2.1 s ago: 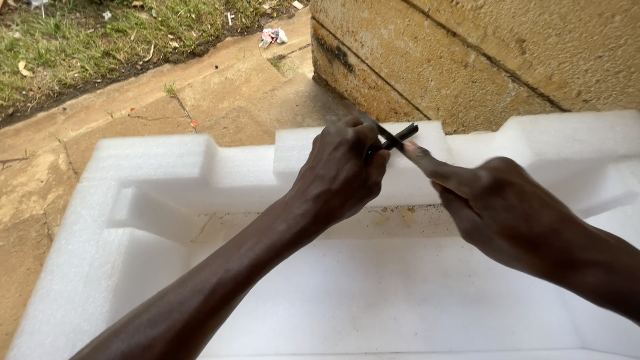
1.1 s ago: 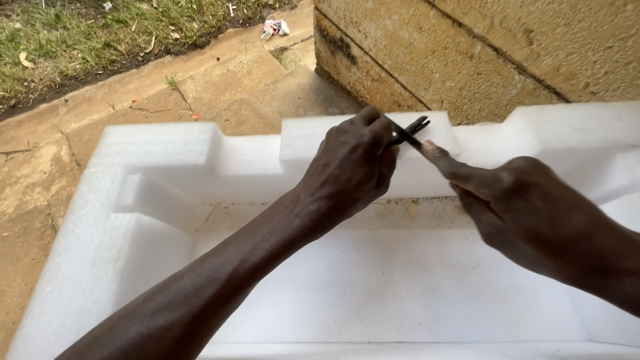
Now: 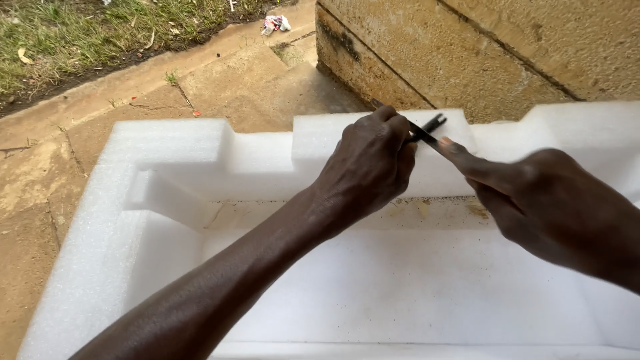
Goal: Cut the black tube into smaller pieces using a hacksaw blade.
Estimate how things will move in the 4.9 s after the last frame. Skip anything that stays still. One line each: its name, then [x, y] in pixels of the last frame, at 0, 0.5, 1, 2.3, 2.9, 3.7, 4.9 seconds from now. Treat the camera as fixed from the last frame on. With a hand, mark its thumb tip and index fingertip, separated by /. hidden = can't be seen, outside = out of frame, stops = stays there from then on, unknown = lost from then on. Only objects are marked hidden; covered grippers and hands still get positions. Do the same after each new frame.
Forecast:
hacksaw blade: [424, 135] [432, 144] [444, 149] [396, 125] [402, 128] [427, 143] [430, 115]
long black tube: [412, 138] [415, 140] [414, 139] [397, 133] [395, 133] [402, 133] [352, 144]
left hand: [409, 143]/[400, 151] [410, 146]/[399, 157] [411, 146]/[396, 155] [394, 138]/[384, 144] [393, 137]/[380, 144] [400, 140]/[390, 147] [383, 105]/[383, 117]
right hand: [480, 187]/[438, 142] [483, 195]/[445, 147] [501, 200]/[459, 151] [438, 161]/[402, 125] [450, 167]/[410, 127] [477, 187]/[439, 146] [442, 133]/[407, 121]

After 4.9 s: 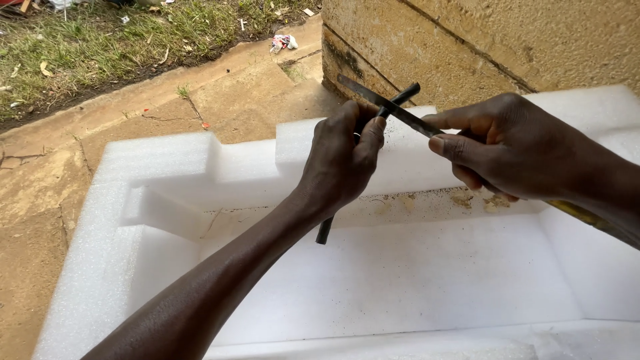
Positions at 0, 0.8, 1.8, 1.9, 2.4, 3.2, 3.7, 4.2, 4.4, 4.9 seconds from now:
hacksaw blade: [424, 128] [453, 113] [398, 109] [394, 110] [394, 117] [396, 125] [382, 113] [373, 105] [389, 119] [384, 112]
long black tube: [352, 155] [378, 148] [350, 165] [348, 164] [343, 158] [341, 162] [347, 173] [344, 170] [337, 163] [340, 166]
left hand: [380, 119]/[381, 130] [392, 135]/[402, 138] [372, 107]/[380, 126] [370, 105]/[377, 126] [372, 105]/[371, 134] [372, 113]/[362, 142] [384, 125]/[374, 148] [377, 113]/[365, 141] [365, 103]/[368, 126] [371, 100]/[372, 128]
right hand: [435, 145]/[403, 134] [418, 90]/[419, 118] [411, 136]/[392, 87] [411, 139]/[388, 93] [419, 142]/[403, 120] [417, 148]/[433, 164] [398, 138]/[394, 139] [383, 123]/[384, 137] [400, 137]/[418, 157] [392, 130]/[395, 139]

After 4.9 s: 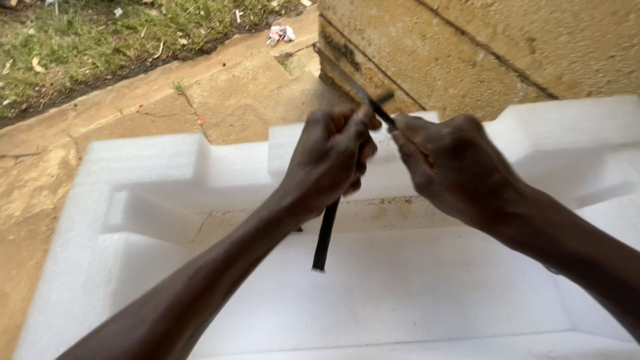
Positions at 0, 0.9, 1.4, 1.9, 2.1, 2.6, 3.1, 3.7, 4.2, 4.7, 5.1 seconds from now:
hacksaw blade: [386, 118] [439, 170] [451, 157] [398, 121] [394, 127] [384, 132] [469, 217] [458, 151] [454, 152] [505, 202] [455, 145]
long black tube: [340, 178] [332, 188] [335, 188] [338, 198] [338, 201] [340, 210] [340, 209] [334, 206] [327, 201] [336, 193] [335, 199]
left hand: [372, 106]/[373, 137] [377, 110]/[387, 138] [383, 124]/[387, 137] [382, 128]/[392, 147] [387, 141]/[383, 180] [380, 153]/[367, 183] [399, 159]/[388, 187] [386, 146]/[389, 170] [390, 143]/[394, 170] [398, 162]/[387, 190] [404, 150]/[387, 178]
right hand: [396, 138]/[398, 147] [398, 137]/[403, 168] [410, 120]/[420, 162] [422, 150]/[385, 108] [419, 161]/[392, 111] [417, 168]/[379, 126] [398, 150]/[369, 153] [416, 149]/[438, 163] [415, 148]/[436, 156] [423, 130]/[440, 168] [415, 159]/[412, 129]

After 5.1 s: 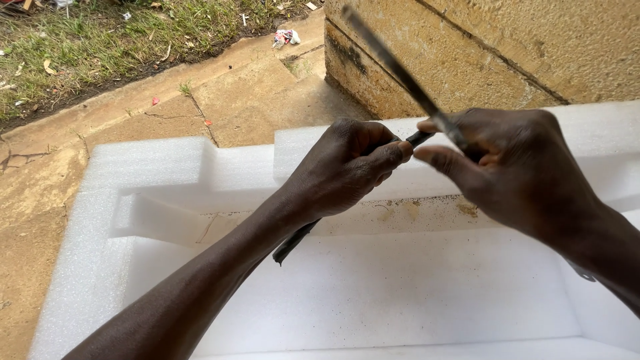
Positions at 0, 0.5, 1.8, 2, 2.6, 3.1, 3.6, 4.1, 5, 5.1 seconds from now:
hacksaw blade: [460, 143] [441, 162] [471, 180] [472, 182] [477, 170] [489, 169] [474, 145] [477, 160] [487, 133] [493, 143]
long black tube: [340, 195] [335, 191] [350, 217] [349, 219] [341, 228] [335, 221] [358, 197] [392, 150] [359, 155] [362, 151]
short black tube piece: hidden hidden hidden hidden [474, 178] [467, 177] [380, 215] stops
left hand: [409, 147]/[392, 176] [409, 147]/[391, 173] [420, 146]/[418, 172] [414, 143]/[426, 168] [420, 161]/[419, 181] [380, 112]/[390, 127] [406, 153]/[421, 146] [423, 146]/[440, 162] [367, 162]/[369, 159] [388, 141]/[377, 149]
right hand: [420, 156]/[418, 127] [422, 160]/[434, 177] [427, 136]/[438, 169] [431, 137]/[440, 166] [443, 154]/[465, 183] [435, 141]/[434, 183] [420, 141]/[426, 181] [421, 141]/[426, 178] [463, 106]/[439, 105] [454, 109]/[436, 124]

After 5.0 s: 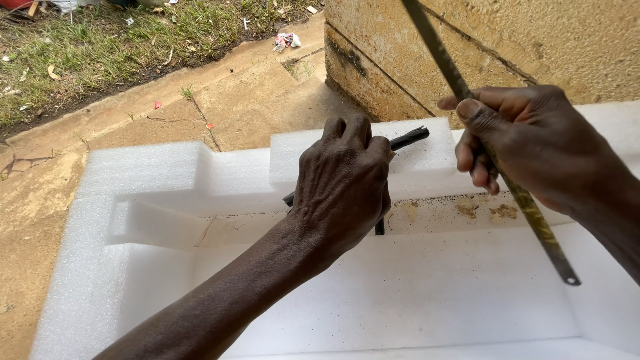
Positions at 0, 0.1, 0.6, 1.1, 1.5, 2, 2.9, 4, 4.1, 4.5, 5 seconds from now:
hacksaw blade: [485, 140] [492, 150] [487, 195] [434, 149] [469, 189] [408, 146] [392, 136] [444, 170] [447, 177] [452, 177] [458, 186]
long black tube: [357, 163] [359, 159] [363, 156] [384, 144] [387, 140] [385, 136] [404, 126] [404, 124] [388, 143] [400, 123] [408, 129]
left hand: [365, 170]/[367, 167] [385, 149]/[375, 156] [385, 155]/[371, 157] [385, 151]/[380, 150] [385, 150]/[377, 152] [384, 144]/[372, 145] [378, 153]/[380, 156] [386, 151]/[375, 154] [387, 151]/[376, 155] [385, 147]/[373, 150] [387, 147]/[388, 153]
right hand: [460, 113]/[437, 112] [451, 116]/[434, 131] [438, 156]/[415, 136] [424, 153]/[412, 133] [421, 159]/[410, 157] [431, 163]/[396, 129] [415, 157]/[386, 130] [395, 147]/[375, 134] [403, 143]/[385, 129] [397, 144]/[375, 133] [407, 151]/[392, 151]

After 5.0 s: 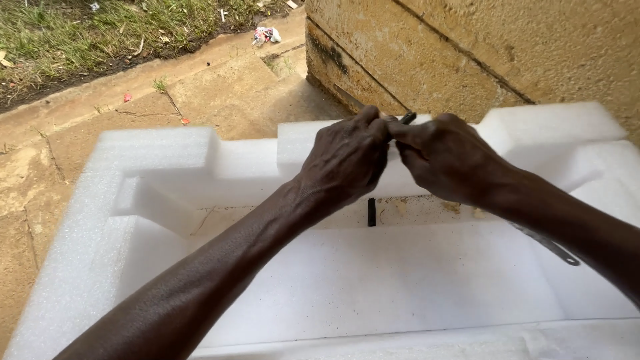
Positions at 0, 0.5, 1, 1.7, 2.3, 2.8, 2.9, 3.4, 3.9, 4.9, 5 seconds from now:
hacksaw blade: [450, 175] [449, 173] [413, 145] [451, 180] [454, 179] [454, 181] [454, 182] [458, 187] [410, 146] [430, 155] [433, 158]
long black tube: [403, 121] [407, 122] [398, 136] [391, 137] [392, 137] [393, 132] [391, 138] [385, 125] [392, 129] [401, 142] [404, 142]
left hand: [383, 138]/[383, 144] [385, 141]/[386, 141] [390, 142]/[381, 149] [382, 145]/[382, 143] [390, 142]/[381, 145] [379, 150]/[375, 151] [385, 143]/[378, 146] [371, 147]/[368, 148] [381, 146]/[373, 146] [400, 147]/[382, 136] [391, 148]/[384, 150]
right hand: [403, 142]/[388, 143] [402, 141]/[385, 139] [444, 176]/[413, 139] [407, 149]/[384, 121] [410, 149]/[386, 121] [413, 151]/[384, 128] [413, 154]/[389, 126] [416, 158]/[387, 130] [441, 175]/[413, 141] [460, 186]/[431, 147] [464, 189]/[435, 151]

